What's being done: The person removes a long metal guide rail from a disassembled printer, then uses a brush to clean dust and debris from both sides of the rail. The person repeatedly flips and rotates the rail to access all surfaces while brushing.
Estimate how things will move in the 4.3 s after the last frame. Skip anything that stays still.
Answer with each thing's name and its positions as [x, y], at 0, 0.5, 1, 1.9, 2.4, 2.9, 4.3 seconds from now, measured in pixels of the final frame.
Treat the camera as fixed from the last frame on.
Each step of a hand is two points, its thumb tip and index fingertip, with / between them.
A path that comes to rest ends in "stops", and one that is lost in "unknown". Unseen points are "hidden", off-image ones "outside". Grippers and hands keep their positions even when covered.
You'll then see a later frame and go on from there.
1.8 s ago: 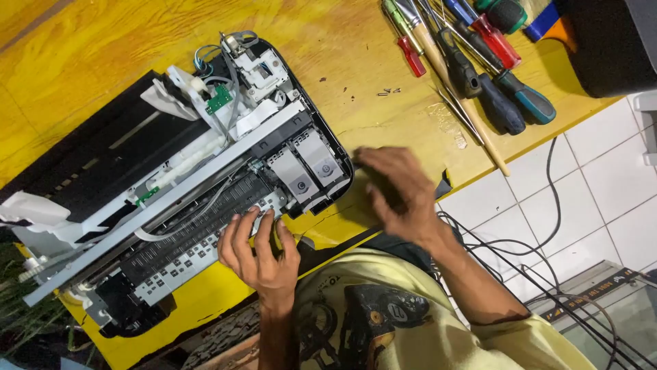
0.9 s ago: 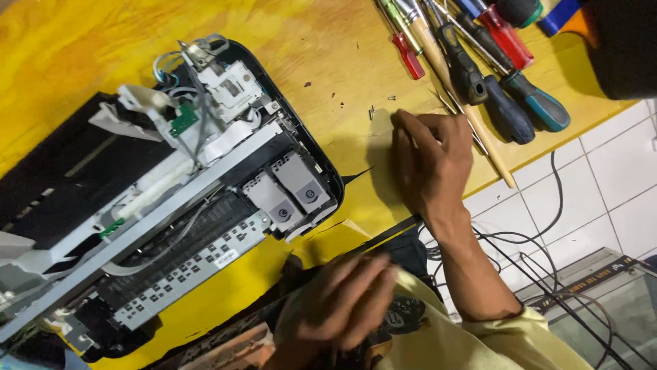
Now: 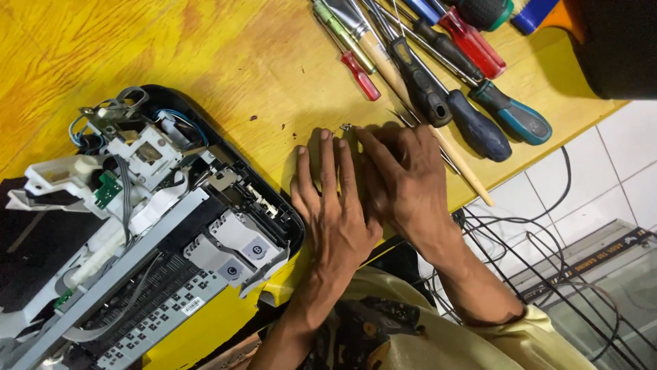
long black-handled screwdriver: [404, 56] [404, 56] [400, 48] [409, 275] outside outside outside
left hand: [362, 186]/[347, 139] [378, 194]/[351, 148] [383, 208]/[347, 168] [347, 223]/[371, 196] [258, 289]/[267, 270] [209, 318]/[215, 315] [212, 277]/[208, 286]
right hand: [360, 148]/[355, 131] [396, 74]/[427, 31] [410, 43]/[421, 36] [407, 281]/[396, 296] [305, 306]/[308, 289] outside unknown

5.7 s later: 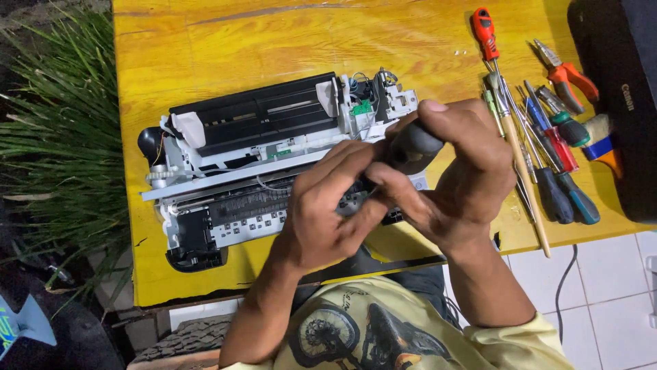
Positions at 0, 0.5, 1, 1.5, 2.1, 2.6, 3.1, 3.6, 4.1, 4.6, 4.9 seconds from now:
long black-handled screwdriver: [404, 156] [381, 139] [405, 151] [411, 157] [386, 130] [399, 138] [381, 140] [367, 145] [402, 145] [429, 141] [440, 156]
left hand: [377, 200]/[377, 172] [373, 174]/[364, 162] [388, 188]/[407, 170] [395, 191]/[403, 150] [391, 180]/[390, 140] [385, 201]/[396, 144] [368, 194]/[393, 152] [399, 197]/[396, 182] [408, 192]/[399, 128] [394, 200]/[412, 176] [399, 176]/[397, 143]
right hand: [353, 187]/[386, 122] [361, 167]/[369, 82] [433, 152]/[377, 114] [466, 147]/[446, 128] [382, 147]/[428, 85] [368, 139]/[427, 79] [359, 157]/[399, 76] [339, 166]/[398, 83] [354, 164]/[404, 93] [368, 145]/[436, 91] [368, 147]/[456, 70]

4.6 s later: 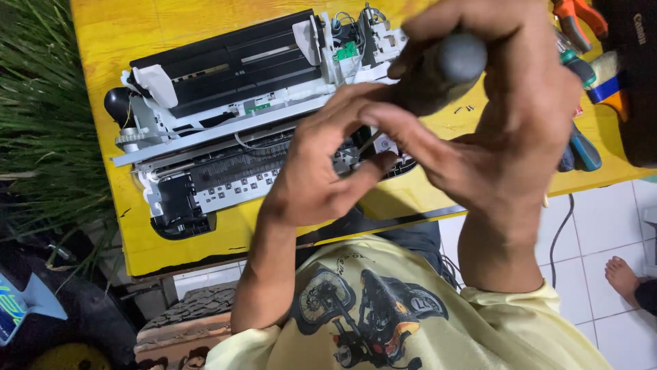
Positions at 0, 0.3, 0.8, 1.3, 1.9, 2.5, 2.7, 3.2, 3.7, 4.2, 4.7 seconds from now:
long black-handled screwdriver: [423, 88] [437, 105] [421, 96] [447, 119] [436, 103] [467, 101] [522, 95] [535, 145] [645, 208] [521, 171] [515, 169]
small metal screw: hidden hidden hidden hidden hidden hidden hidden [348, 156] [480, 186] [475, 129] [478, 123]
left hand: [386, 163]/[405, 134] [392, 137]/[389, 98] [373, 143]/[380, 125] [389, 157]/[391, 114] [387, 159]/[391, 127] [351, 152]/[344, 110] [311, 150]/[307, 131] [339, 165]/[348, 148] [486, 192]/[488, 182] [483, 131]/[486, 123] [491, 121]/[491, 117]
right hand: [354, 98]/[431, 22] [354, 100]/outside [345, 124]/[437, 1] [358, 102]/outside [382, 115]/[477, 34] [507, 85]/[583, 44] outside/[628, 68] outside/[648, 161] [655, 268]/outside [568, 203]/[570, 208] [542, 195]/[550, 204]

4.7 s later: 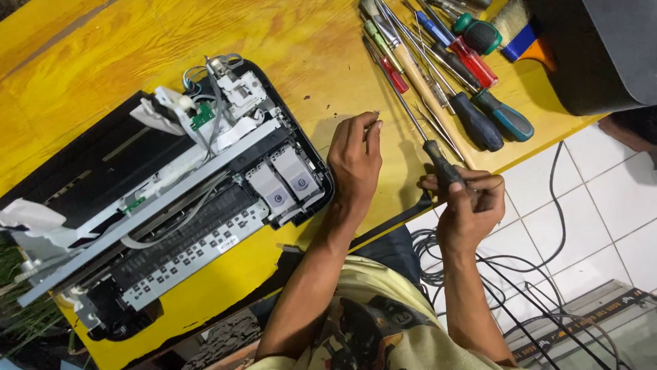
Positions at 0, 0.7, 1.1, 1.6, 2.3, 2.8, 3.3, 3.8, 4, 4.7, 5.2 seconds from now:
long perforated metal guide rail: [197, 256] [197, 256] [197, 256] [197, 256] [197, 256] [197, 256] [199, 257] [202, 254] [202, 254] [179, 276] [58, 251]
long black-handled screwdriver: [431, 150] [418, 145] [414, 143] [402, 133] stops
small metal screw: [377, 113] [374, 114] [352, 115] stops
left hand: [376, 117]/[375, 113] [377, 126]/[377, 117] [419, 248]/[425, 235] unknown
right hand: [455, 181]/[470, 184] [425, 170]/[436, 159] [424, 173]/[433, 156] [338, 176]/[335, 171] [321, 176]/[321, 169] [321, 181]/[317, 164] [323, 183]/[321, 167] [330, 190]/[326, 166] [331, 191]/[327, 167] [331, 191]/[326, 167] [320, 195]/[319, 173]

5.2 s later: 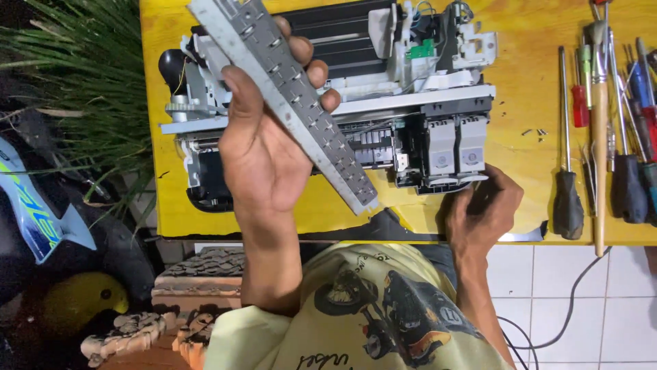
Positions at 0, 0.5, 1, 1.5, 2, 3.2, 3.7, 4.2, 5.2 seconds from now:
long perforated metal guide rail: [289, 101] [345, 105] [403, 125] [376, 134] [364, 147] [364, 153] [364, 159] [365, 151] [351, 164]
left hand: [232, 77]/[275, 28] [297, 72]/[346, 32] [375, 112]/[425, 77] [383, 169]/[392, 104] [366, 165]/[391, 127] [366, 177]/[394, 136] [354, 170]/[391, 144] [358, 166]/[392, 137] [322, 178]/[363, 134]
right hand: [470, 188]/[489, 167] [494, 203]/[507, 190] [432, 224]/[415, 218] [419, 211]/[434, 187] [402, 216]/[452, 187] [420, 217]/[434, 200] [420, 218]/[434, 202] [416, 216]/[431, 197] [403, 215]/[408, 200]

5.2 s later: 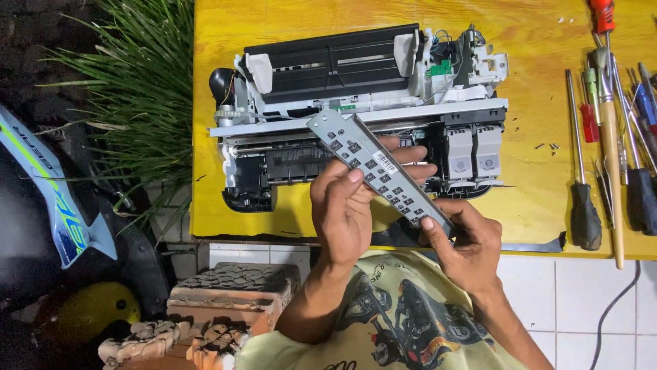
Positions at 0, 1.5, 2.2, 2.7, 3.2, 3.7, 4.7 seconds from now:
long perforated metal guide rail: [380, 172] [378, 171] [376, 176] [379, 174] [378, 176] [367, 173] [349, 167]
left hand: [359, 179]/[393, 142] [326, 146]/[360, 110] [323, 141]/[359, 120] [327, 136]/[374, 118] [330, 135]/[363, 125] [316, 127]/[345, 119] [292, 114]/[319, 82]
right hand: [424, 223]/[429, 208] [419, 223]/[421, 216] [417, 220]/[421, 216] [413, 219]/[419, 214] [414, 221]/[417, 219] [408, 222]/[408, 216] [429, 267]/[394, 226]

